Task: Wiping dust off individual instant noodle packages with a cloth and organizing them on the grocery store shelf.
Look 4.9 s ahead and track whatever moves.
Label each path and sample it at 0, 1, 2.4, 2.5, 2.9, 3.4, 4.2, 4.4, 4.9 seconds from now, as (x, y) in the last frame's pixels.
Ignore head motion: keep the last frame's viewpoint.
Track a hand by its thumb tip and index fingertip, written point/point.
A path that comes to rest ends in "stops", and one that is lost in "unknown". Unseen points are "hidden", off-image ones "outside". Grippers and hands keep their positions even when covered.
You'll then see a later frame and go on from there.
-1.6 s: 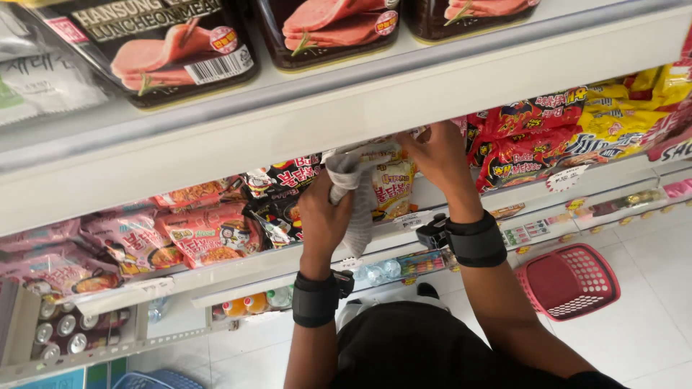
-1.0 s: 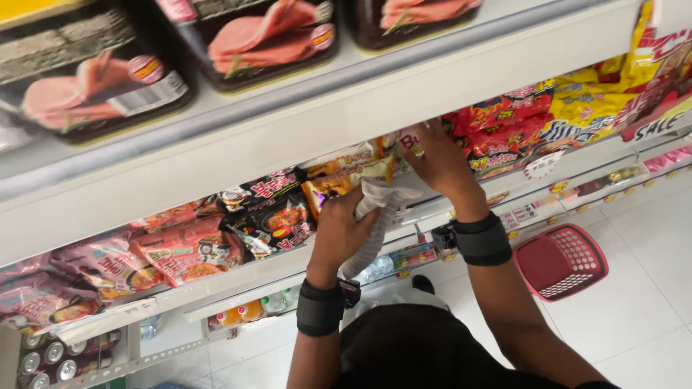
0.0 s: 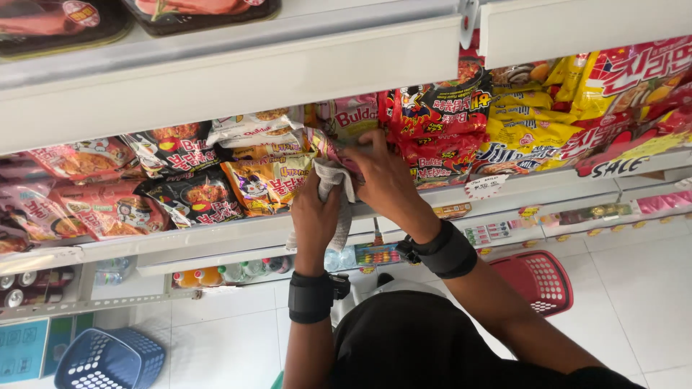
grey cloth: (335, 200) (289, 232) (259, 293) (260, 294) (254, 297) (257, 310) (250, 277) (244, 297) (238, 277)
pink Buldak noodle packet: (333, 151) (357, 201) (291, 304) (288, 305) (280, 307) (274, 307) (290, 300) (287, 299) (293, 273)
left hand: (338, 185)/(330, 170) (316, 249)/(288, 216) (263, 316)/(255, 284) (263, 316)/(257, 285) (260, 317)/(254, 284) (261, 326)/(250, 288) (253, 326)/(258, 292) (262, 306)/(220, 252) (252, 304)/(229, 274)
right hand: (359, 177)/(347, 151) (380, 220)/(384, 196) (295, 310)/(279, 290) (288, 312)/(274, 291) (281, 316)/(265, 295) (288, 313)/(287, 293) (297, 312)/(287, 261) (295, 325)/(286, 264) (313, 286)/(323, 255)

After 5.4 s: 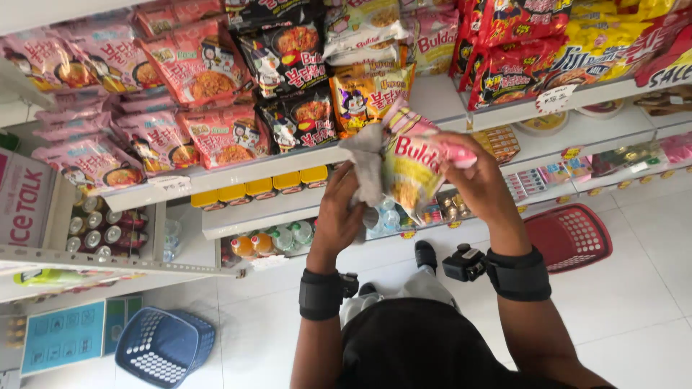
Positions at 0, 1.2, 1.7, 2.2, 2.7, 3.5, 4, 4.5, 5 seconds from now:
grey cloth: (365, 168) (370, 199) (417, 170) (464, 118) (461, 95) (380, 95) (392, 131) (420, 115) (395, 126)
pink Buldak noodle packet: (419, 162) (410, 182) (451, 150) (508, 89) (524, 61) (458, 61) (434, 98) (461, 82) (447, 68)
left hand: (359, 205)/(359, 177) (375, 196)/(357, 154) (417, 172)/(408, 150) (463, 119)/(456, 99) (473, 116)/(459, 96) (404, 129)/(387, 91) (398, 137)/(384, 112) (426, 123)/(412, 106) (375, 131)/(371, 119)
right hand: (443, 163)/(437, 140) (429, 195)/(424, 166) (446, 154)/(449, 136) (522, 83)/(523, 74) (558, 49)/(567, 26) (483, 89)/(485, 44) (456, 118)/(460, 84) (460, 103)/(455, 65) (443, 76)/(449, 55)

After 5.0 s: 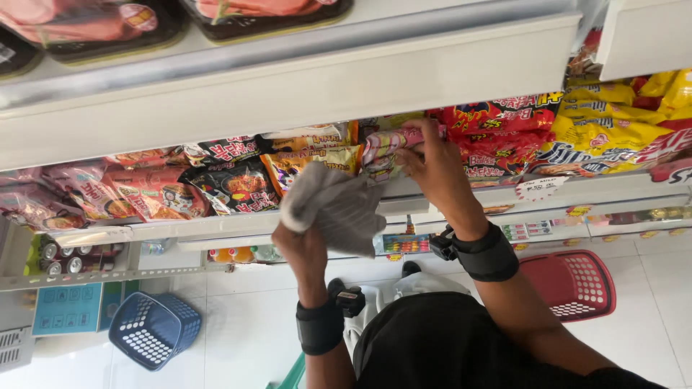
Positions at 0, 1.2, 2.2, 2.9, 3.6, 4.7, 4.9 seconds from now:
grey cloth: (333, 205) (334, 207) (299, 198) (251, 200) (313, 249) (374, 298) (371, 298)
pink Buldak noodle packet: (395, 149) (405, 134) (400, 127) stops
pink Buldak noodle packet: (303, 131) (303, 131) (303, 131) (308, 132) (343, 248) (420, 313) (386, 301)
left hand: (309, 211)/(306, 196) (323, 202)/(324, 185) (281, 206)/(276, 182) (233, 209)/(227, 182) (330, 252)/(310, 215) (380, 308)/(369, 274) (379, 298)/(371, 259)
right hand: (395, 153)/(406, 126) (394, 166)/(407, 116) (357, 142)/(364, 119) (398, 136)/(409, 136) (397, 231)/(400, 203) (473, 260)/(494, 256) (432, 257)/(447, 251)

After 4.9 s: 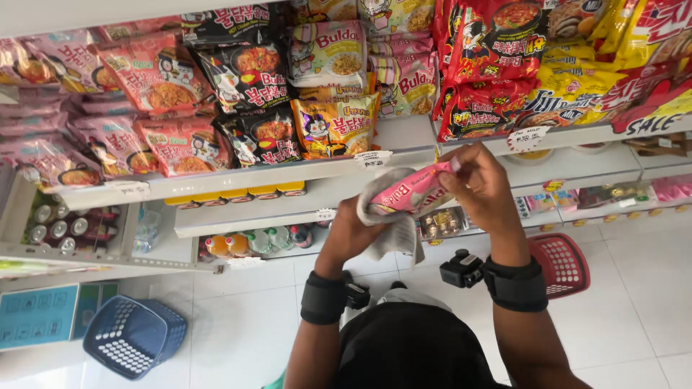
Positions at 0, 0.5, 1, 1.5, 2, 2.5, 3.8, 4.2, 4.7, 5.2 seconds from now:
grey cloth: (389, 221) (326, 187) (321, 180) (326, 182) (325, 174) (341, 172) (359, 180) (369, 184) (403, 173) (411, 163)
pink Buldak noodle packet: (414, 192) (367, 171) (349, 160) (338, 166) (350, 167) (365, 166) (396, 125) (434, 98) (406, 100) (413, 99)
left hand: (397, 220)/(388, 186) (329, 181)/(331, 153) (331, 190)/(320, 157) (338, 189)/(329, 155) (333, 171)/(332, 157) (349, 178)/(342, 158) (374, 166)/(355, 138) (378, 159)/(364, 154) (411, 152)/(398, 148) (406, 138)/(397, 124)
right hand: (444, 176)/(457, 170) (375, 181)/(376, 154) (352, 168)/(352, 133) (346, 163)/(354, 159) (347, 174)/(355, 161) (364, 156)/(370, 153) (407, 154)/(415, 128) (433, 112)/(446, 80) (403, 106)/(398, 73) (431, 129)/(424, 102)

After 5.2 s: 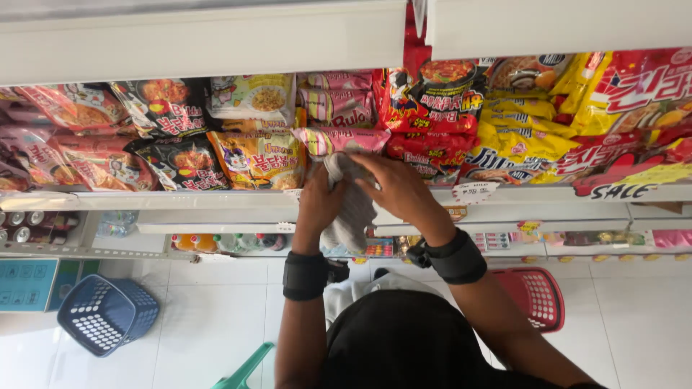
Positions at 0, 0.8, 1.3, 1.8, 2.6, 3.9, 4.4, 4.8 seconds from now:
grey cloth: (348, 205) (305, 187) (253, 178) (237, 173) (226, 177) (301, 295) (297, 303) (294, 291)
pink Buldak noodle packet: (252, 97) (252, 97) (252, 97) (258, 98) (269, 105) (324, 256) (331, 265) (338, 275)
left hand: (346, 178)/(339, 161) (304, 168)/(298, 139) (249, 149)/(241, 130) (237, 140)/(232, 112) (225, 157)/(220, 141) (298, 276)/(298, 256) (289, 290)/(278, 259) (296, 290)/(293, 264)
right hand: (357, 182)/(351, 153) (338, 151)/(337, 116) (291, 136)/(300, 99) (270, 136)/(279, 107) (282, 120)/(288, 101) (355, 299)/(376, 263) (385, 264)/(388, 256) (397, 277)/(400, 270)

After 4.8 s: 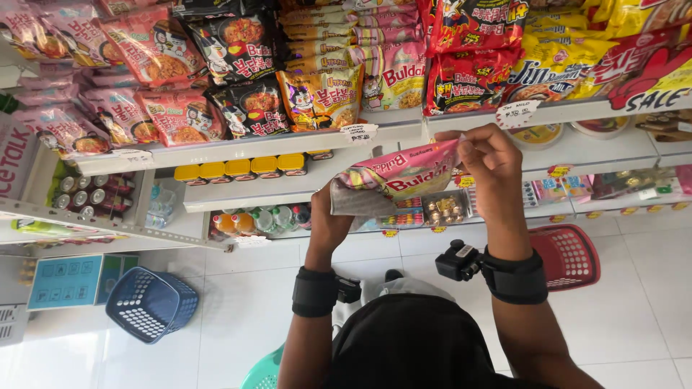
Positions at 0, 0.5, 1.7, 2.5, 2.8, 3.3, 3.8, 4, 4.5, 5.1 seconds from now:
grey cloth: (359, 201) (341, 185) (343, 182) (332, 179) (331, 169) (318, 143) (351, 112) (358, 101) (348, 99) (315, 114)
pink Buldak noodle packet: (400, 173) (412, 173) (387, 175) (395, 158) (377, 154) (359, 132) (392, 89) (395, 89) (386, 80) (381, 80)
left hand: (360, 199)/(355, 177) (339, 185)/(335, 173) (356, 185)/(334, 146) (320, 164)/(327, 146) (331, 158)/(334, 135) (332, 146)/(320, 128) (354, 123)/(353, 105) (362, 116)/(362, 97) (359, 104)/(343, 84) (312, 105)/(310, 82)
right hand: (461, 143)/(461, 142) (451, 147)/(451, 145) (402, 174)/(419, 117) (418, 172)/(414, 154) (390, 181)/(386, 167) (406, 146)/(390, 129) (411, 106)/(410, 86) (417, 105)/(411, 88) (395, 111)/(380, 91) (393, 113)/(377, 72)

